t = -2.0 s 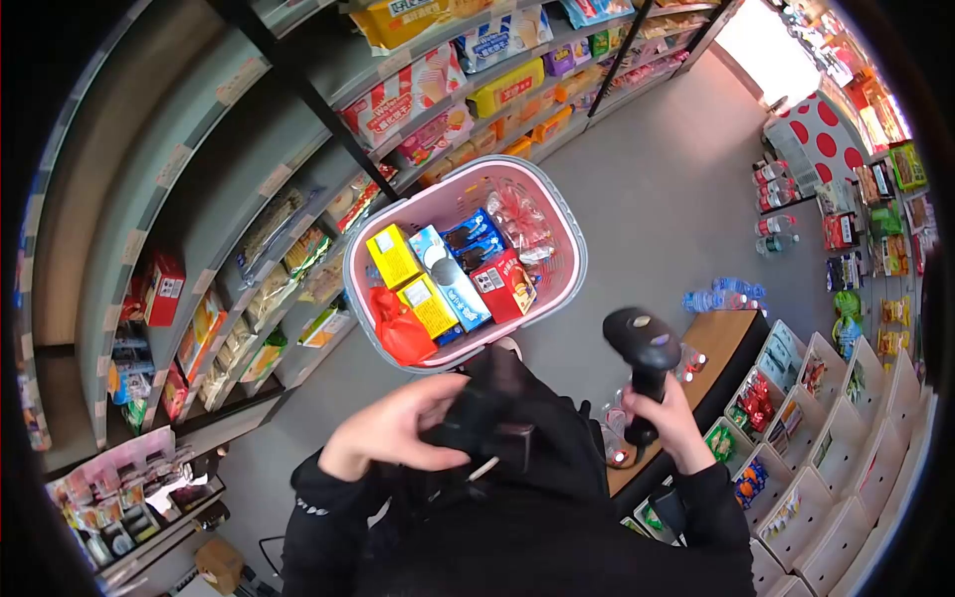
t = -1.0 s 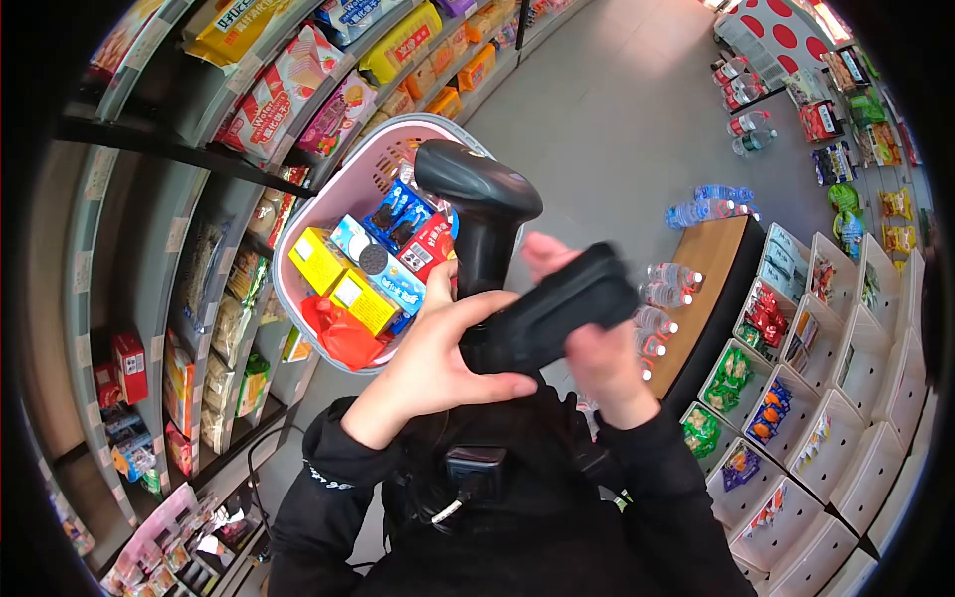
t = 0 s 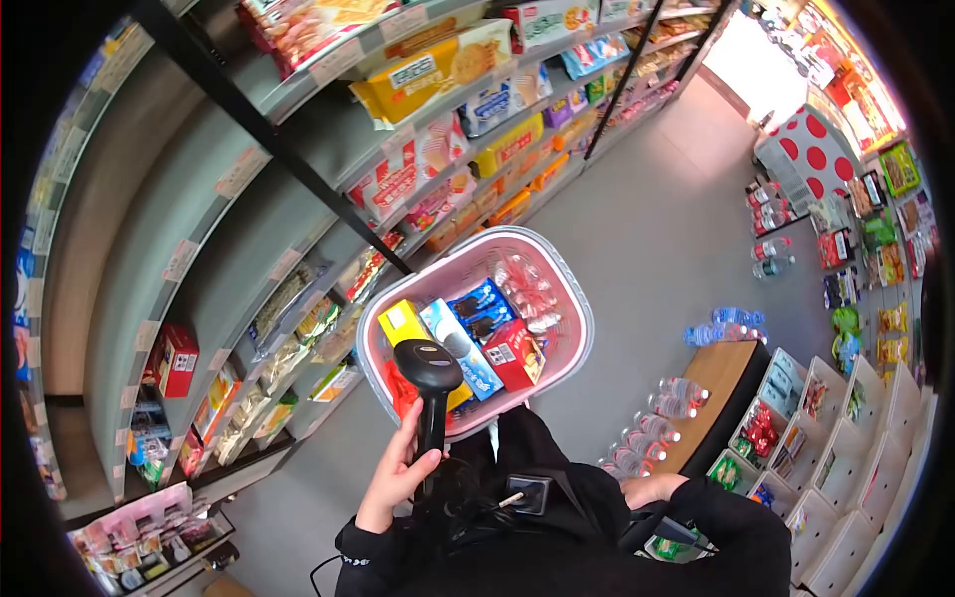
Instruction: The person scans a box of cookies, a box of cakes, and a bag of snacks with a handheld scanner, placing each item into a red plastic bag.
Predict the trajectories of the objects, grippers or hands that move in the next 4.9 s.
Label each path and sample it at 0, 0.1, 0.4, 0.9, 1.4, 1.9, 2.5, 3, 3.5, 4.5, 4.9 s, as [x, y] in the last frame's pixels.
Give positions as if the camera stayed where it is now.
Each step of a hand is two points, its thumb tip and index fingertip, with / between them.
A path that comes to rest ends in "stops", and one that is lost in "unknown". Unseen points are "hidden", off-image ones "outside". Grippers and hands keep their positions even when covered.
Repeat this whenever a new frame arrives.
black handheld barcode scanner: [430, 381] [417, 377] [409, 376] [425, 373] [379, 398] [389, 423] [384, 433] [371, 436] [351, 419] [357, 455] [370, 441]
yellow cookie box: [458, 394] [458, 394] [458, 394] [458, 394] [458, 394] [458, 394] [430, 381] [446, 387] [508, 345] [488, 335] [461, 333]
left hand: [439, 454]/[417, 398] [422, 450]/[396, 392] [415, 445]/[398, 393] [429, 435]/[414, 390] [377, 434]/[394, 423] [381, 453]/[401, 439] [373, 461]/[396, 451] [370, 465]/[389, 450] [359, 461]/[378, 431] [347, 514]/[389, 467] [368, 503]/[400, 470]
right hand: [610, 512]/[605, 499] [614, 509]/[607, 508] [591, 494]/[585, 485] [606, 509]/[599, 498] [580, 509]/[573, 498] [579, 509]/[575, 499] [442, 378]/[420, 361] [469, 402]/[432, 361] [544, 354]/[514, 338] [521, 347]/[519, 303] [487, 365]/[502, 291]

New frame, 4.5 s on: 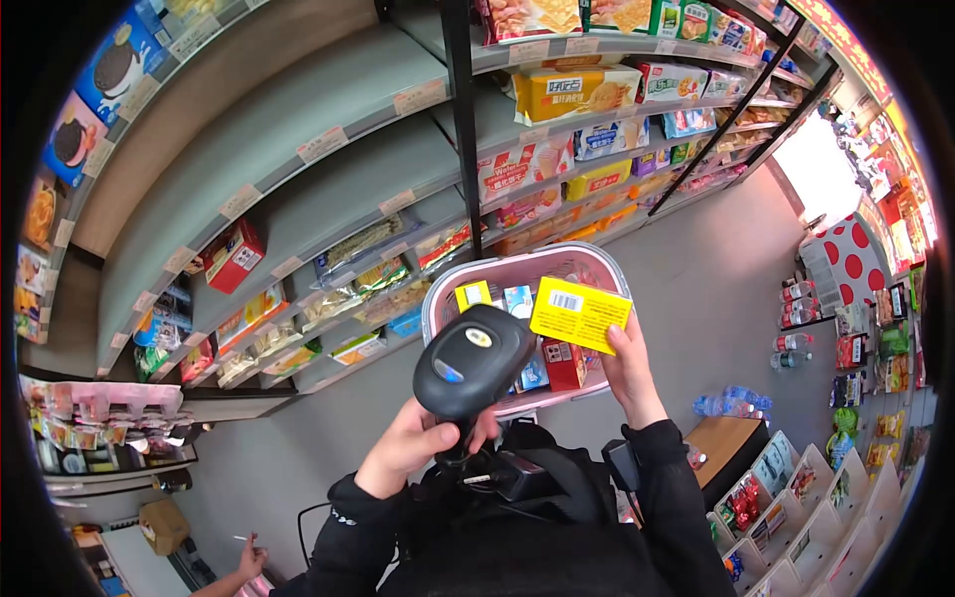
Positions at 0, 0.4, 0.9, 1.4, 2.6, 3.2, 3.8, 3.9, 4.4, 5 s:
black handheld barcode scanner: [472, 369] [482, 361] [483, 365] [456, 365] [450, 356] [508, 324] [255, 274] [257, 260] [239, 269] [297, 350]
yellow cookie box: [580, 315] [560, 307] [566, 308] [561, 352] [501, 373] stops
red Orion pie box: [234, 257] [234, 257] [234, 257] [234, 257] [234, 257] [234, 257] [237, 277] [250, 275] [234, 289] [221, 348]
left hand: [447, 423]/[489, 393] [469, 418]/[489, 404] [473, 417]/[489, 403] [448, 403]/[462, 385] [459, 387]/[457, 383] [437, 446]/[443, 378] [199, 284]/[202, 272] [213, 272]/[215, 262] [205, 304]/[188, 280] [195, 358]/[218, 339]
right hand: [613, 327]/[610, 297] [585, 332]/[598, 283] [589, 336]/[607, 286] [586, 362]/[591, 328] [518, 363]/[500, 346] [493, 372]/[487, 328] [246, 299]/[251, 284] [242, 270]/[251, 259] [230, 288]/[238, 278] [298, 393]/[288, 341]

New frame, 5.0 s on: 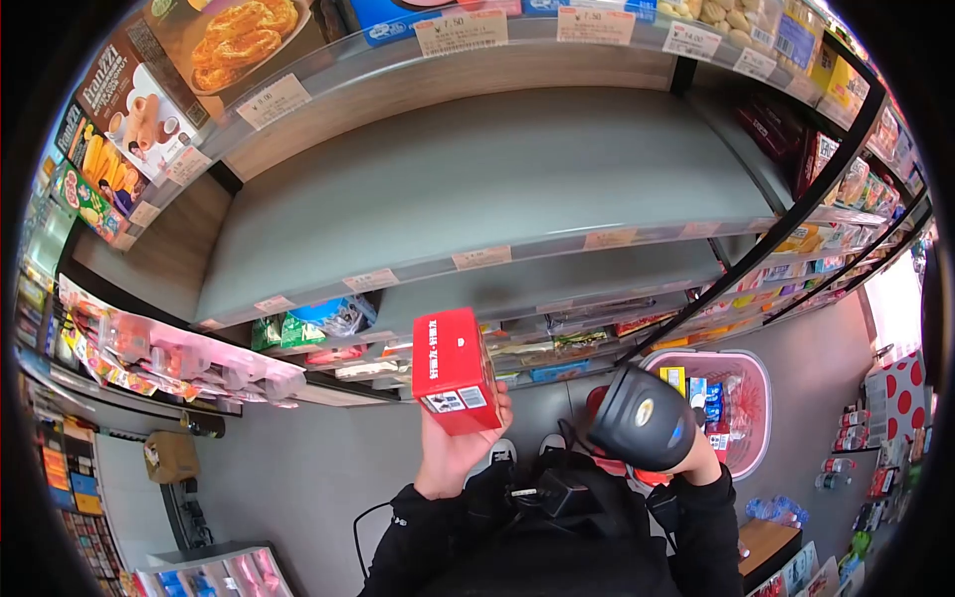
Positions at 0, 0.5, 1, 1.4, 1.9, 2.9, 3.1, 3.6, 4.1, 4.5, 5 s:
black handheld barcode scanner: [642, 421] [614, 439] [615, 438] [620, 429] [660, 377] [761, 506] [759, 499] [778, 440] [749, 394] [758, 396] [762, 416]
red Orion pie box: [455, 372] [507, 370] [519, 371] [519, 366] [554, 411] [706, 511] [706, 509] [713, 480] [671, 455] [697, 447] [689, 462]
red plastic bag: [665, 456] [665, 456] [665, 456] [665, 456] [665, 456] [652, 447] [653, 443] [692, 403] [650, 384] [619, 371] [638, 372]
left hand: [427, 378]/[485, 369] [465, 372]/[500, 367] [480, 370]/[510, 365] [478, 363]/[510, 359] [540, 406]/[534, 370] [643, 450]/[655, 436] [649, 441]/[647, 438] [669, 355]/[676, 361] [608, 342]/[615, 348] [480, 343]/[506, 345] [529, 370]/[535, 361]
right hand: [630, 463]/[626, 409] [626, 463]/[630, 430] [625, 464]/[630, 435] [631, 455]/[633, 427] [629, 403]/[637, 381] [739, 521]/[745, 503] [741, 514]/[743, 497] [768, 472]/[754, 441] [734, 446]/[725, 393] [741, 442]/[726, 404] [743, 462]/[737, 414]

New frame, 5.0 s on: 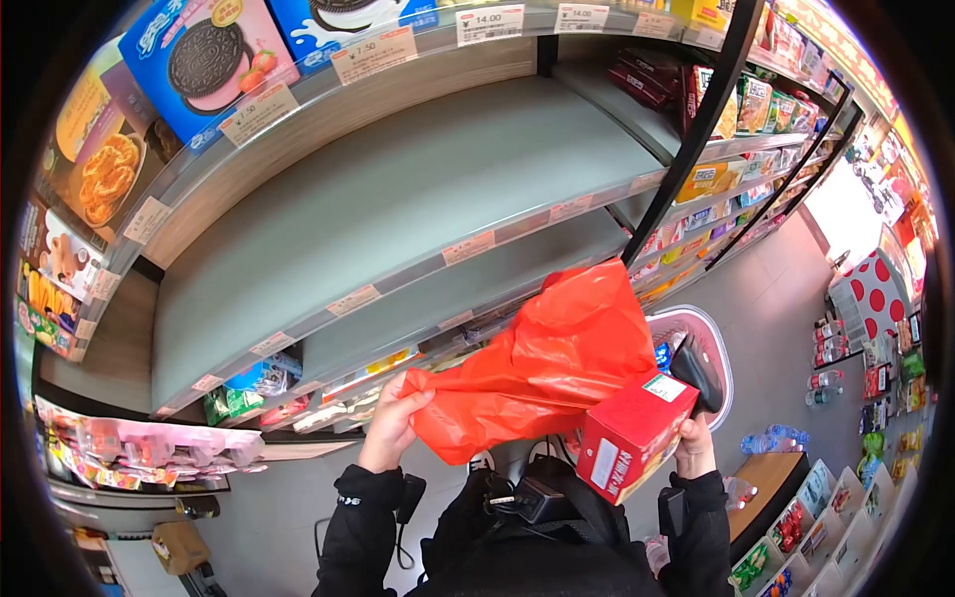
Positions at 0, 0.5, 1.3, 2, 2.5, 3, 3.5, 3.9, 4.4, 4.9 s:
black handheld barcode scanner: [697, 375] [706, 385] [695, 401] [647, 408] [636, 397] [633, 386] [617, 396] [606, 403] [592, 405] [610, 382]
red Orion pie box: [636, 436] [643, 456] [651, 455] [577, 485] [583, 488] [583, 472] [555, 479] [547, 492] [546, 498] [555, 473]
red plastic bag: [545, 366] [553, 431] [542, 425] [535, 394] [504, 433] [508, 411] [526, 395] [517, 402] [479, 395] [485, 371]
left hand: [432, 390]/[437, 380] [503, 456]/[513, 453] [432, 421]/[448, 379] [526, 376]/[501, 323] [489, 379]/[493, 375] [500, 398]/[505, 377] [534, 404]/[537, 385] [526, 421]/[536, 393] [484, 410]/[508, 375] [517, 397]/[511, 425]
right hand: [685, 428]/[672, 377] [686, 450]/[676, 390] [674, 460]/[668, 403] [634, 478]/[611, 385] [632, 477]/[602, 409] [631, 460]/[599, 387] [609, 469]/[587, 403] [606, 477]/[572, 393] [598, 478]/[569, 417] [608, 463]/[578, 394]

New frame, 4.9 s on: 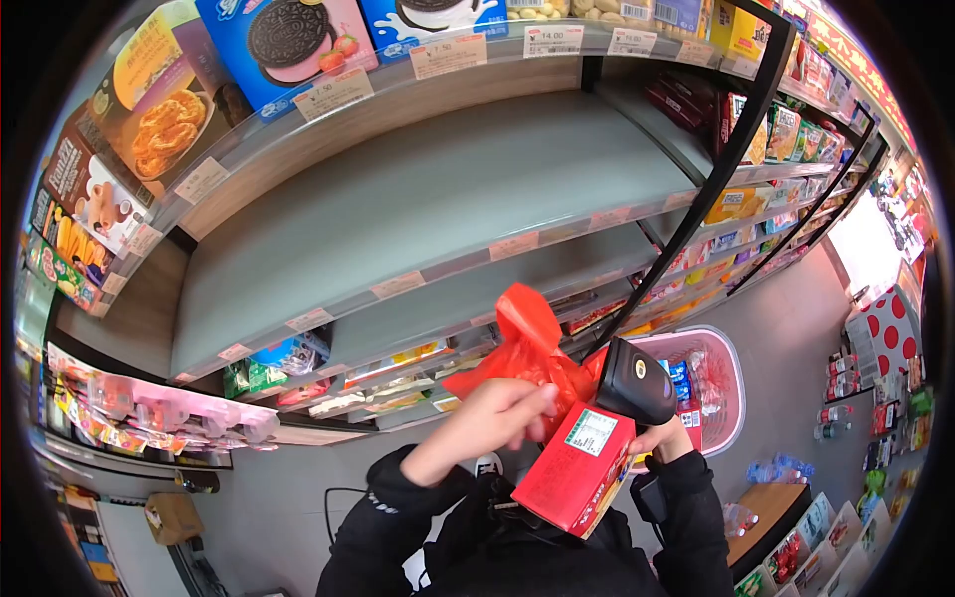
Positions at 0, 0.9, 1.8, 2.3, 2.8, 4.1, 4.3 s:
black handheld barcode scanner: [636, 384] [673, 370] [694, 376] [716, 380] [681, 390] [594, 390] [548, 402]
red Orion pie box: [576, 469] [623, 448] [637, 447] [659, 426] [630, 414] [534, 428] [504, 448]
red plastic bag: [525, 358] [546, 380] [571, 384] [580, 411] [612, 412] [485, 423] [449, 457]
left hand: [551, 388]/[541, 416] [495, 380]/[499, 371] [529, 394]/[543, 364] [554, 406]/[539, 385] [632, 383]/[650, 375] [390, 434]/[410, 347] [362, 484]/[366, 400]
right hand: [627, 462]/[604, 394] [664, 427]/[648, 385] [685, 430]/[669, 382] [700, 419]/[694, 377] [644, 428]/[665, 383] [589, 419]/[570, 391] [553, 430]/[530, 411]

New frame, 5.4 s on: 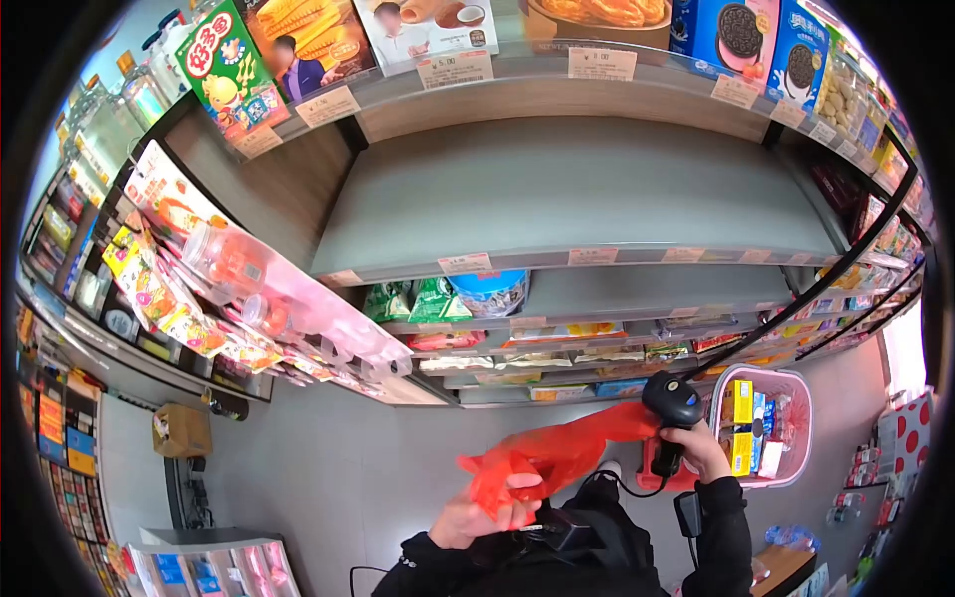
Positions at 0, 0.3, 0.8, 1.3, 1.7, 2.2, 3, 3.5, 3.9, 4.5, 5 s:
black handheld barcode scanner: [671, 412] [656, 410] [650, 356] [624, 333] [593, 330] [577, 344] [521, 372] [550, 368] [576, 362] [574, 408] [625, 420]
red Orion pie box: hidden hidden hidden hidden hidden hidden hidden [661, 326] [658, 373] [654, 427] [697, 428]
red plastic bag: [545, 457] [490, 465] [518, 434] [552, 392] [545, 382] [560, 410] [561, 391] [588, 384] [609, 399] [536, 455] [578, 461]
left hand: [467, 501]/[525, 474] [486, 489]/[516, 446] [512, 432]/[524, 397] [531, 354]/[542, 351] [547, 357]/[555, 351] [593, 402]/[587, 383] [545, 413]/[543, 386] [576, 405]/[572, 373] [601, 410]/[601, 373] [587, 458]/[593, 424] [629, 464]/[631, 432]
right hand: [665, 439]/[658, 411] [645, 440]/[642, 410] [647, 386]/[635, 361] [622, 364]/[614, 342] [603, 374]/[586, 355] [569, 389]/[568, 357] [602, 256]/[606, 242] [682, 309]/[663, 311] [691, 353]/[661, 357] [689, 448]/[667, 384] [737, 420]/[691, 397]

